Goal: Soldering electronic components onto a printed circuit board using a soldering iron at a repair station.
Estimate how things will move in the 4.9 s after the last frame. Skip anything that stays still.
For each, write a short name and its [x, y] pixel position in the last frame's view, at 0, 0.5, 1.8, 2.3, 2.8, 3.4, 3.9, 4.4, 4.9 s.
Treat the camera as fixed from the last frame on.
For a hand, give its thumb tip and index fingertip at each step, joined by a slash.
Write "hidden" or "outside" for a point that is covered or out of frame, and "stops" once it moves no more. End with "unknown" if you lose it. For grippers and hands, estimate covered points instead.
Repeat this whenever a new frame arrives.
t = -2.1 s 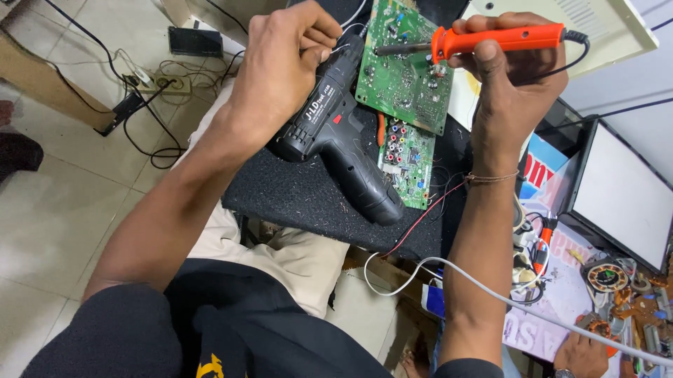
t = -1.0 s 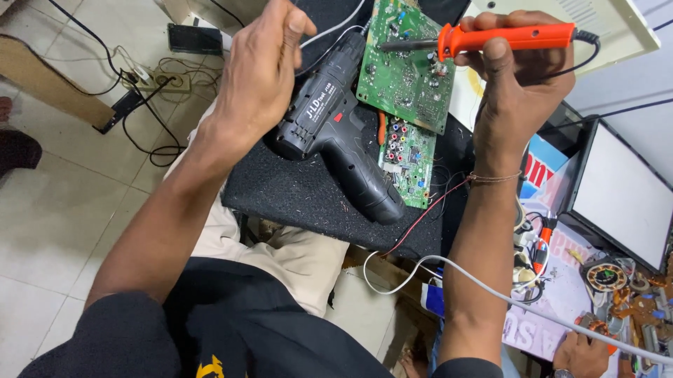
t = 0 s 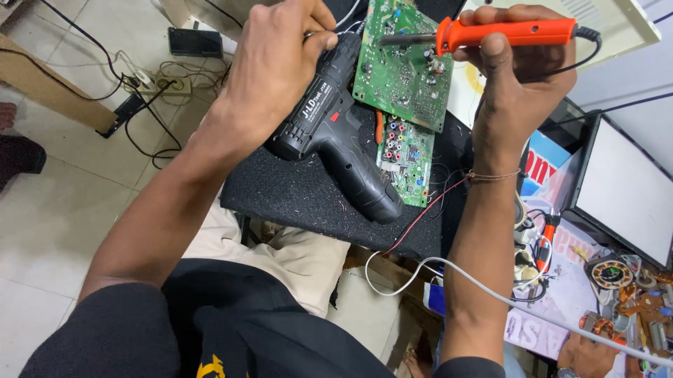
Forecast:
thin silver solder wire: [343, 30] [362, 19] hidden [282, 9] [281, 18] [279, 29] [279, 28] [278, 27] [276, 32]
left hand: [337, 38]/[331, 30] [335, 33]/[359, 15] unknown

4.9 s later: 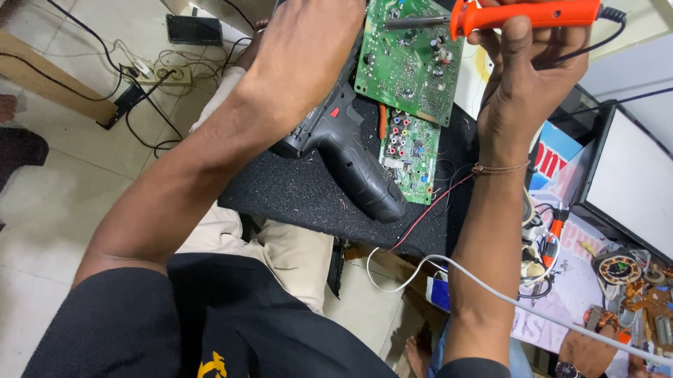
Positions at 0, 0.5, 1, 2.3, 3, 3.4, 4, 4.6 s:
orange soldering iron: [497, 17] [484, 21] [481, 23] [485, 22] [489, 23] [491, 22] [484, 22] [482, 21]
thin silver solder wire: [272, 23] [270, 29] hidden hidden [364, 9] [361, 8] [367, 9] [368, 16]
left hand: [326, 19]/[349, 17] [331, 19]/outside [325, 20]/outside unknown
right hand: [516, 24]/[538, 9] [500, 30]/[514, 10] [497, 34]/[510, 14] [507, 31]/[522, 20] [511, 31]/[527, 23] [509, 31]/[524, 18] [501, 30]/[519, 19] [496, 33]/[516, 19]

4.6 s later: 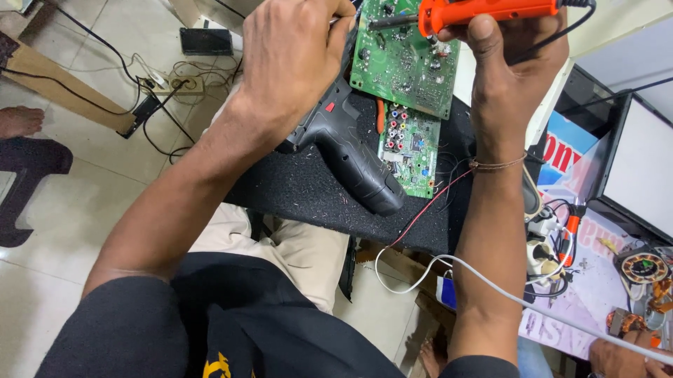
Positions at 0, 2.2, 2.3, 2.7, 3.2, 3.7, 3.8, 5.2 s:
thin silver solder wire: [357, 14] [362, 24] [362, 24] [361, 22] [361, 20] [360, 17] [360, 18] [364, 26]
right hand: [480, 19]/[500, 5] [488, 14]/[505, 9] [489, 13]/[507, 7] [489, 13]/[506, 3] [489, 14]/[506, 9] [490, 13]/[507, 2] [490, 15]/[507, 3] [494, 15]/outside

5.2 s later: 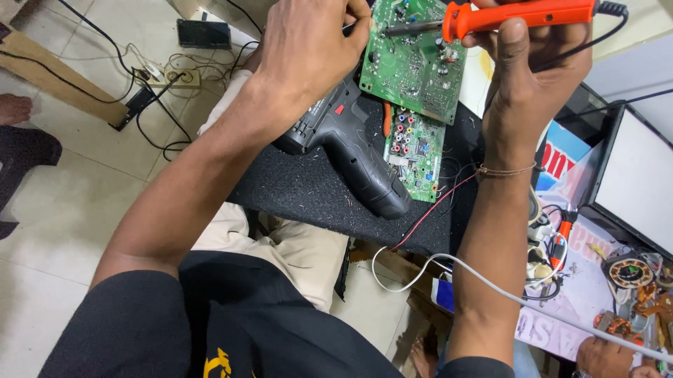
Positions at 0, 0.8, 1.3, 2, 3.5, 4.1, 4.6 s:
orange soldering iron: [491, 18] [508, 13] [505, 12] [506, 12] [508, 11] [488, 19] [484, 19]
right hand: [512, 25]/[530, 10] [531, 19]/[549, 18] [531, 16]/[551, 7] [532, 17]/[553, 5] [534, 18]/[555, 3] [513, 23]/[526, 6] [507, 24]/[523, 5]

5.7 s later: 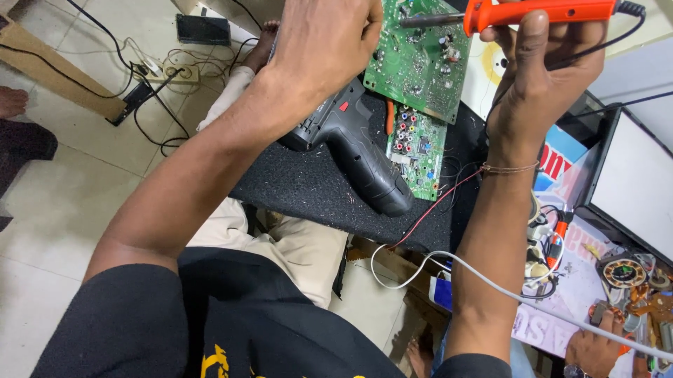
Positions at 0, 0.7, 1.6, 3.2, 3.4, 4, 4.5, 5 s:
right hand: [535, 20]/[560, 7] [538, 18]/[558, 4] [539, 19]/[561, 4] [540, 21]/[562, 5] [541, 20]/outside [539, 16]/[557, 2] [531, 14]/outside [526, 14]/outside

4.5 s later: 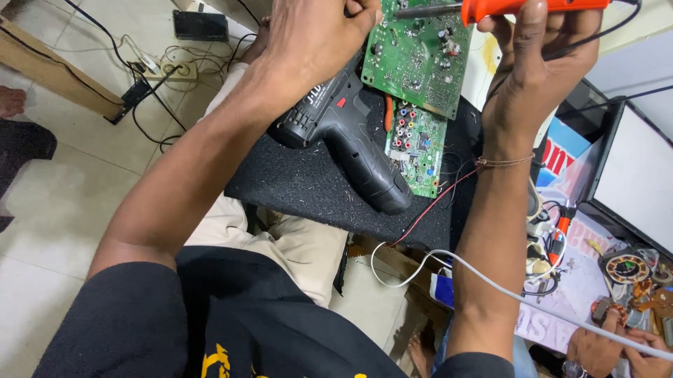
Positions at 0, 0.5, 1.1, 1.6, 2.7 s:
left hand: [370, 16]/[364, 20] [369, 15]/[361, 19] [366, 9]/[351, 23] [364, 8]/[343, 30] [366, 8]/[356, 17]

